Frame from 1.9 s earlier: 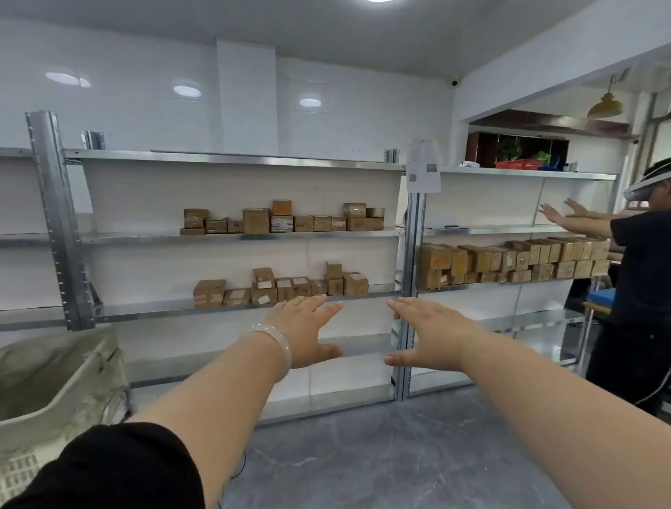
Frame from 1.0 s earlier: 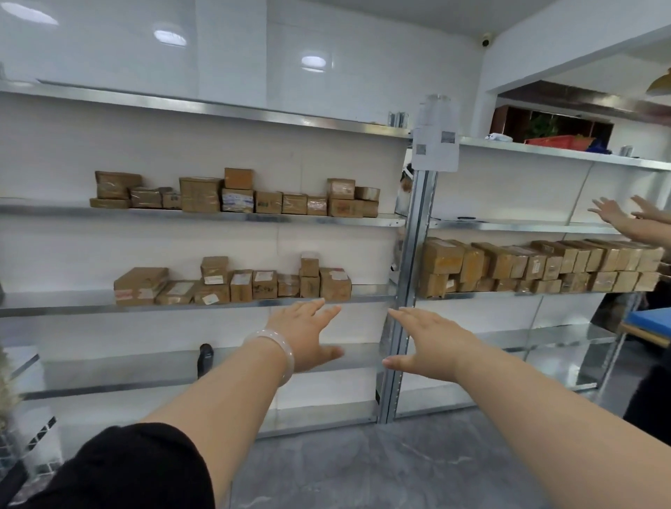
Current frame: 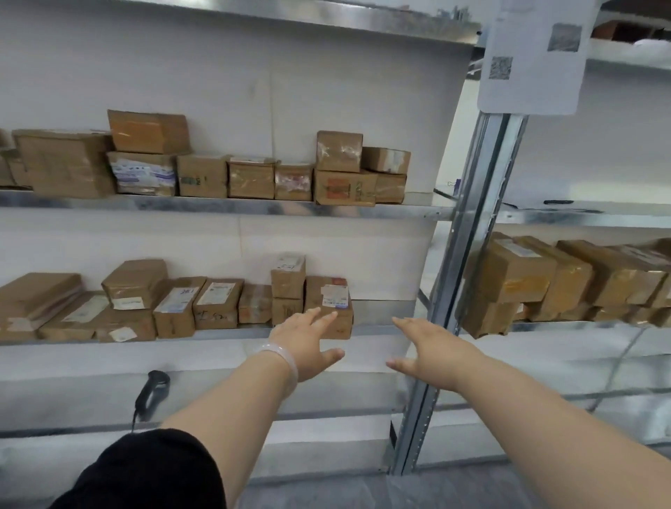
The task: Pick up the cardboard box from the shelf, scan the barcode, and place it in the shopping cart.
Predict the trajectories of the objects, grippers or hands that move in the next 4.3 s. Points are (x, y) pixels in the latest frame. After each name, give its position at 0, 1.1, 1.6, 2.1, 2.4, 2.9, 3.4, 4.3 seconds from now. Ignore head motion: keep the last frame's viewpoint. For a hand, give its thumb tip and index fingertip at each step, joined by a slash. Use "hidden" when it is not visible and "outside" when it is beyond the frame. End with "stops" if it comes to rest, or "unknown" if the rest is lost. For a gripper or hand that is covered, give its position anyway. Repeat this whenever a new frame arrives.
cardboard box with red print and white label: (330, 304) (333, 300) (335, 304) (338, 330) (301, 351) (160, 409) (82, 417) (48, 439)
left hand: (343, 346)/(335, 307) (336, 308)/(329, 299) (338, 306)/(324, 293) (342, 338)/(318, 319) (314, 357)/(281, 341) (172, 414)/(130, 400) (87, 417)/(52, 409) (52, 452)/(19, 439)
right hand: (383, 358)/(392, 312) (346, 305)/(347, 294) (348, 305)/(350, 288) (356, 328)/(354, 306) (320, 350)/(313, 320) (183, 403)/(177, 373) (101, 410)/(100, 382) (129, 392)/(155, 374)

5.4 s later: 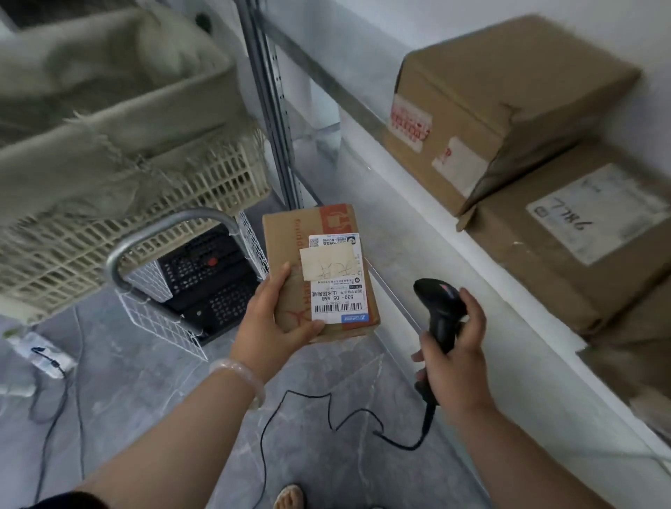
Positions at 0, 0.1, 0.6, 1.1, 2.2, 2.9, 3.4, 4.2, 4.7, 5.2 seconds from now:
cardboard box with red print and white label: (320, 273) (308, 265) (134, 140) outside outside outside outside hidden hidden hidden
black corded barcode scanner: (440, 320) (434, 315) hidden hidden hidden outside outside hidden hidden hidden
left hand: (323, 325)/(289, 265) (310, 325)/(270, 257) (197, 284)/(54, 136) (71, 218)/outside outside outside outside unknown

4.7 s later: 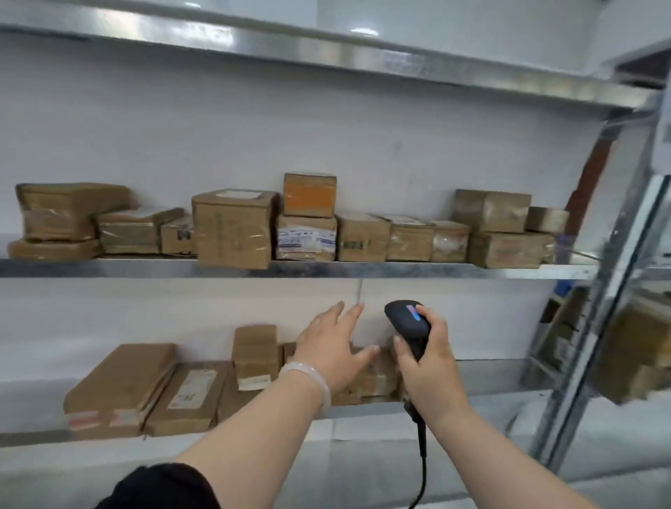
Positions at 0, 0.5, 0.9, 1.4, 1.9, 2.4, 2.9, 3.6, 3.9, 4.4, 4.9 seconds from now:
black corded barcode scanner: (410, 327) (538, 299) (622, 277) (645, 222) (597, 206) (601, 205) (656, 244) (634, 325) (590, 348) (533, 404) outside
small taped box with handwritten Chinese characters: (547, 219) (547, 219) (547, 219) (547, 219) (553, 218) (560, 210) (601, 243) (571, 327) (530, 357) (434, 437) outside
left hand: (378, 341)/(361, 295) (494, 315)/(476, 272) (581, 284)/(555, 245) (595, 233)/(562, 206) (580, 222)/(547, 196) (577, 201)/(562, 199) (621, 258)/(594, 233) (605, 355)/(563, 318) (553, 371)/(517, 348) (461, 454)/(415, 439) outside
right hand: (397, 339)/(411, 309) (521, 303)/(545, 278) (600, 280)/(631, 256) (628, 223)/(651, 202) (593, 203)/(606, 187) (597, 203)/(609, 188) (649, 249)/(665, 229) (626, 338)/(638, 313) (586, 364)/(595, 336) (534, 429)/(534, 390) outside

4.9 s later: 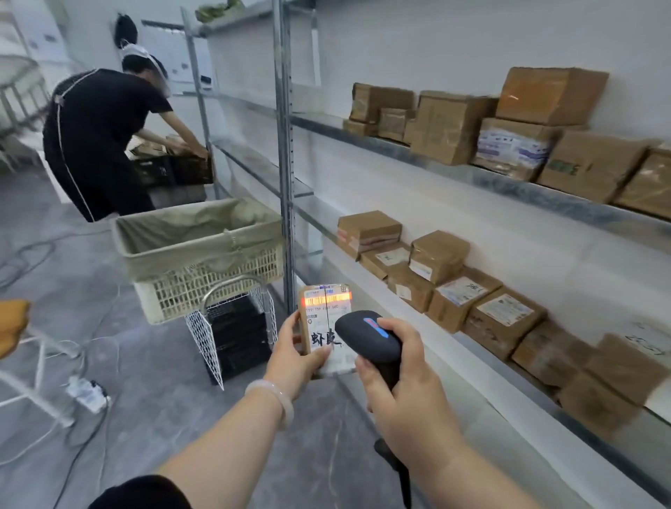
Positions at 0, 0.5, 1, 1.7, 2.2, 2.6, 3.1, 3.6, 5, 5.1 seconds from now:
black corded barcode scanner: (371, 346) (287, 312) (261, 250) (209, 204) (163, 187) (203, 184) (311, 199) (457, 280) outside outside
small taped box with handwritten Chinese characters: (326, 327) (281, 319) (246, 285) (194, 236) (158, 239) (150, 254) stops
small cardboard box marked 2859: (636, 360) (636, 360) (636, 360) (636, 360) (636, 360) (636, 360) (636, 360) (636, 360) (657, 359) (663, 363)
left hand: (334, 349)/(304, 310) (270, 331)/(249, 300) (238, 285)/(215, 265) (201, 226)/(185, 211) (150, 210)/(130, 205) (199, 206)/(190, 193) (308, 210)/(314, 190) (437, 293)/(454, 263) (647, 345)/(659, 324) (647, 356)/(665, 329)
right hand: (358, 365)/(374, 328) (278, 327)/(289, 297) (255, 261)/(260, 238) (207, 212)/(210, 194) (159, 191)/(164, 179) (200, 191)/(204, 176) (305, 206)/(314, 189) (446, 285)/(465, 265) outside outside

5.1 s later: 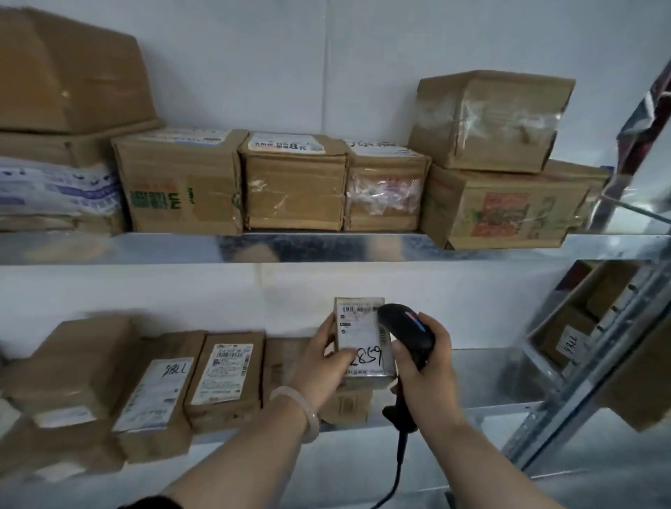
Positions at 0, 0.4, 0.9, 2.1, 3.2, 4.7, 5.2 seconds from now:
black corded barcode scanner: (408, 334) (412, 389) outside hidden hidden outside outside
small cardboard box marked 2859: (363, 342) (368, 412) outside hidden hidden hidden hidden
left hand: (355, 352)/(348, 312) (351, 410)/(321, 359) outside/(70, 489) unknown
right hand: (396, 344)/(415, 318) (395, 407)/(420, 372) outside/(185, 486) unknown

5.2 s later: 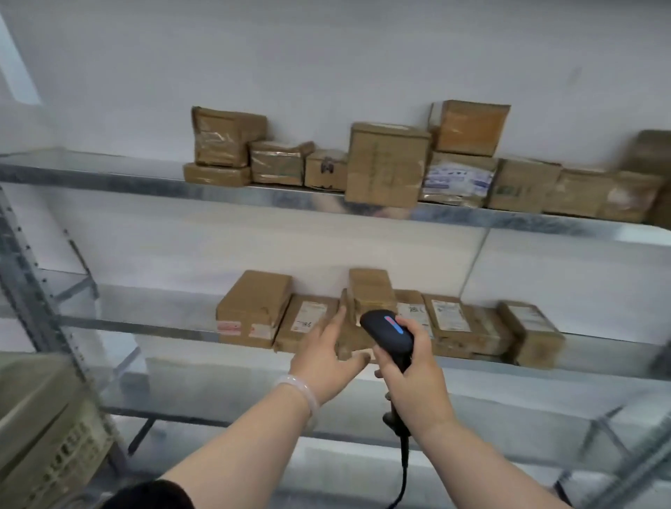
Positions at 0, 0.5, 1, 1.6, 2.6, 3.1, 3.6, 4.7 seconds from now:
black corded barcode scanner: (389, 337) (540, 351) (584, 340) (581, 319) (566, 310) (427, 374) (337, 437) (36, 382)
small brown box with taped white label: (529, 333) (529, 333) (529, 333) (534, 330) (508, 310) (326, 388) (213, 469) outside
left hand: (369, 351)/(343, 304) (503, 358)/(480, 317) (544, 332)/(517, 309) (542, 325)/(520, 315) (510, 324)/(493, 294) (329, 410)/(304, 364) outside/(172, 459) outside
right hand: (374, 350)/(393, 318) (520, 361)/(548, 336) (570, 346)/(592, 329) (575, 324)/(584, 310) (556, 325)/(573, 297) (427, 396)/(420, 356) (345, 469)/(317, 424) (39, 404)/(20, 367)

